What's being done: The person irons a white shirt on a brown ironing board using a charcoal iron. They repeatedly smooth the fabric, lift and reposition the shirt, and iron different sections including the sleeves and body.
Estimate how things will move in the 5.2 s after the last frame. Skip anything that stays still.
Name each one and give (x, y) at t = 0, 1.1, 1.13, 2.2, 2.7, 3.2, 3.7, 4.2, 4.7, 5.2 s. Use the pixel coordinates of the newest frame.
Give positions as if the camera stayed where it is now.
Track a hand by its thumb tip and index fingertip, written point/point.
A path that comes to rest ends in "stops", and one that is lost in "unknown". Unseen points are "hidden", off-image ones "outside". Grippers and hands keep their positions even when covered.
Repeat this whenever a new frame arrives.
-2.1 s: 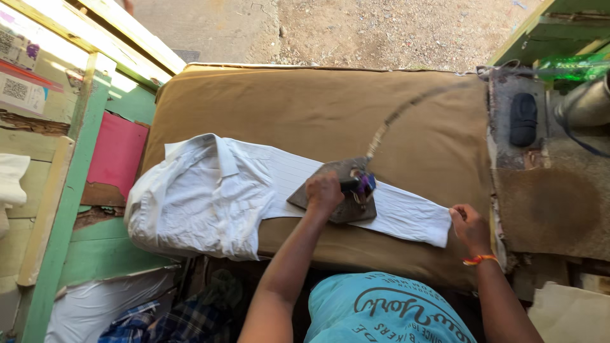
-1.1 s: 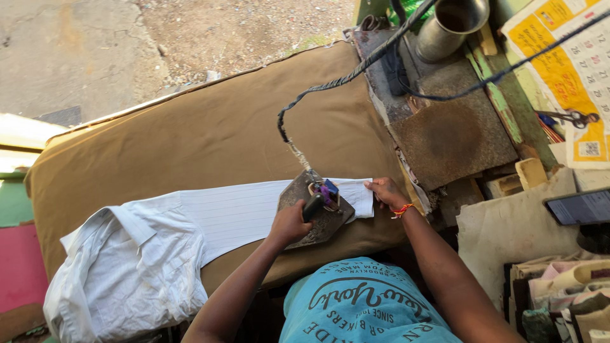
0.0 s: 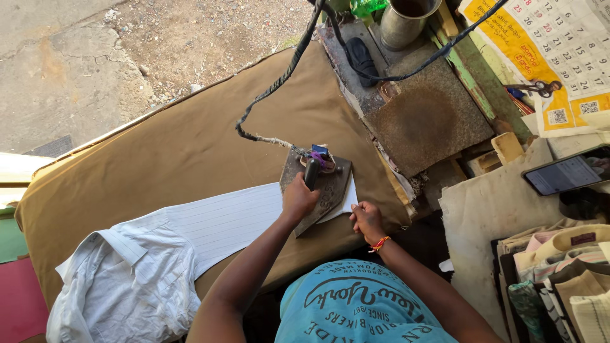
heavy metal iron with black handle: (315, 188) (342, 187) (340, 189) (257, 195) (243, 182) (230, 156) (249, 147) stops
white long-sleeved shirt: (157, 267) (157, 267) (157, 267) (189, 262) (187, 263) (173, 268) (156, 277) (27, 256) (166, 237) (183, 233)
left hand: (319, 191)/(305, 179) (279, 267)/(259, 255) (270, 274)/(248, 265) (168, 204)/(170, 202) (169, 219)/(161, 213) (140, 230)/(138, 226) (109, 248)/(112, 246) outside (193, 283)/(195, 284) (232, 272)/(235, 274)
right hand: (353, 204)/(353, 211) (353, 197)/(348, 182) (352, 198)/(348, 183) (259, 185)/(280, 175) (246, 175)/(268, 168) (231, 152)/(252, 137) (353, 173)/(344, 165) (286, 179)/(284, 175) (391, 134)/(382, 137) (325, 126)/(314, 116)

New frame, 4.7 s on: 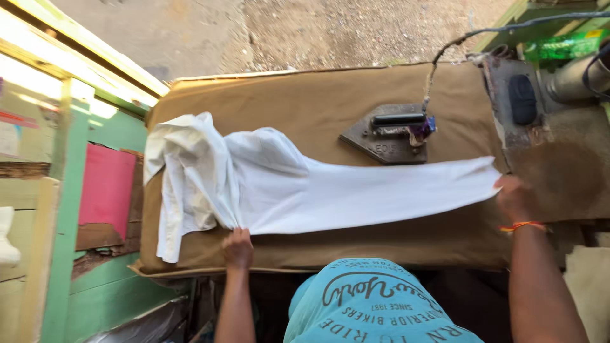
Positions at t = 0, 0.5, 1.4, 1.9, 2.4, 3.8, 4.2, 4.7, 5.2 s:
heavy metal iron with black handle: (391, 132) (391, 132) (389, 220) (340, 236) (326, 240) (318, 234) (332, 218) (335, 205) (373, 225)
white long-sleeved shirt: (257, 181) (256, 185) (254, 192) (252, 194) (244, 190) stops
left hand: (245, 235)/(246, 236) (282, 241)/(283, 245) (296, 246)/(300, 256) (294, 244)/(295, 251) (287, 206)/(293, 189) (332, 239)/(316, 231) (324, 224)/(318, 217) (324, 207)/(315, 204) (363, 231)/(363, 223)
right hand: (504, 182)/(492, 181) (448, 148)/(443, 135) (399, 213)/(400, 196) (355, 230)/(345, 222) (326, 247)/(331, 229) (388, 236)/(383, 218) (446, 222)/(446, 216) (447, 203)/(448, 197) (448, 192)/(453, 188)

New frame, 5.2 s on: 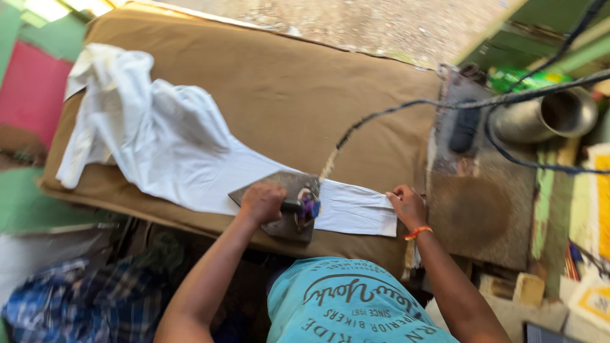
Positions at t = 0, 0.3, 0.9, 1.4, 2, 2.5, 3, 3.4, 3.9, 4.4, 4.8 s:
heavy metal iron with black handle: (281, 204) (301, 206) (335, 206) (346, 206) (353, 199) (264, 198) (216, 200) (204, 199) (227, 216) (261, 176) (269, 165)
left hand: (277, 208)/(279, 201) (301, 213)/(303, 205) (337, 215)/(339, 204) (355, 206)/(356, 199) (236, 226)/(225, 219) (242, 257)/(240, 257) (206, 244)/(206, 244) (241, 257)/(240, 257) (267, 251)/(265, 250) (255, 237)/(252, 229) (241, 239)/(239, 239)
right hand: (389, 194)/(397, 192) (390, 195)/(394, 190) (386, 219)/(387, 206) (403, 194)/(404, 191) (348, 207)/(359, 191) (264, 196)/(280, 181) (223, 204)/(236, 185) (216, 197)/(221, 180) (239, 200)/(228, 177) (269, 162)/(267, 140) (276, 146)/(276, 130)

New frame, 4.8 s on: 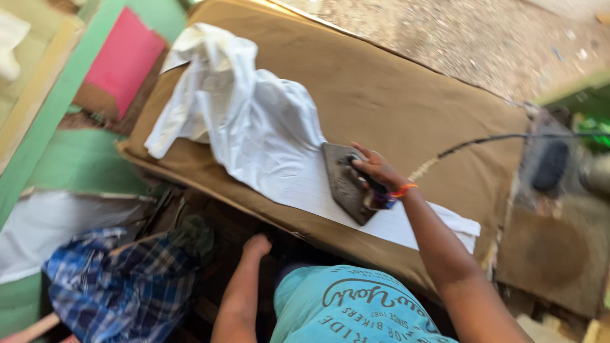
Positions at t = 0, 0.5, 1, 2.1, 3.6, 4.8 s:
heavy metal iron with black handle: (355, 181) (391, 218) (449, 246) (467, 242) outside hidden
white long-sleeved shirt: (257, 124) (257, 124) (257, 124) (257, 124) (279, 104) (453, 125)
left hand: (272, 240)/(269, 239) (297, 257)/(291, 255) (305, 268)/(301, 265) (284, 260)/(273, 256) (308, 20)/(298, 28) (323, 154)/(324, 155)
right hand: (355, 162)/(353, 146) (358, 198)/(361, 177) (425, 232)/(424, 211) (483, 224)/(480, 208) (356, 92)/(354, 75) outside

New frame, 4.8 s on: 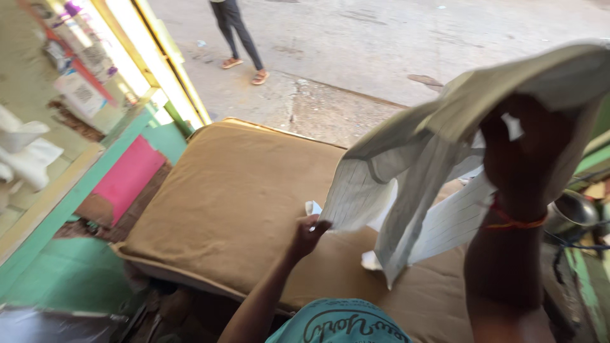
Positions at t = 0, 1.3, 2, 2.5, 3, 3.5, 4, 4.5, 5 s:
white long-sleeved shirt: (419, 176) (261, 220) (272, 217) (267, 219) (324, 213) (337, 223) (331, 215) (327, 218) (328, 220)
left hand: (327, 225)/(327, 226) (299, 294)/(301, 284) (316, 318)/(312, 318) (315, 304)/(309, 302) (410, 331)/(414, 331) (255, 187)/(255, 188) (278, 197)/(272, 178) (280, 179)/(275, 171) (288, 172)/(282, 165)
right hand: (485, 108)/(488, 102) (373, 216)/(374, 218) (365, 122)/(368, 113) (353, 180)/(352, 180) (404, 186)/(411, 168) (426, 202)/(429, 209) (422, 193)/(424, 196) (419, 183)/(416, 184) (419, 183)/(416, 183)

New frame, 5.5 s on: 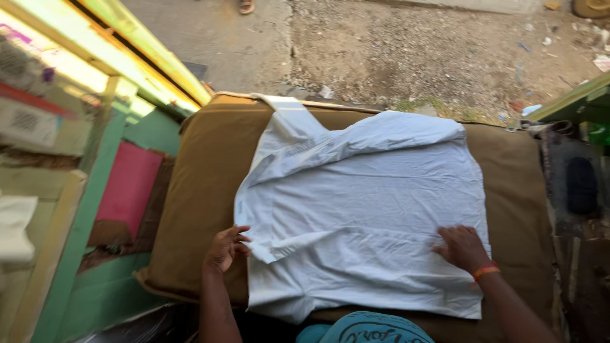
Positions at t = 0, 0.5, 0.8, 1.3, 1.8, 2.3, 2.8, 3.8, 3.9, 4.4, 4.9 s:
heavy metal iron with black handle: outside outside outside outside outside outside outside (511, 266) (463, 267) (289, 248) (236, 214)
white long-sleeved shirt: (362, 214) (352, 236) (347, 227) (342, 216) (351, 221) (344, 213) (353, 225) (353, 225) (353, 225) (345, 222) (325, 213)
left hand: (242, 231)/(239, 227) (238, 255)/(239, 262) (237, 256)/(241, 260) (232, 256)/(226, 261) (240, 243)/(234, 239) (470, 289)/(462, 255) (480, 292)/(472, 259) (459, 248)/(460, 243) (412, 244)/(414, 236) (250, 209)/(244, 211) (244, 203)/(241, 207)
right hand: (435, 249)/(440, 231) outside (466, 294)/(469, 302) (456, 288)/(463, 302) (470, 270)/(469, 274) (451, 212)/(457, 214) (428, 182)/(439, 161) (504, 259)/(504, 243) (460, 258)/(460, 245) (301, 242)/(293, 215) (259, 194)/(273, 172)

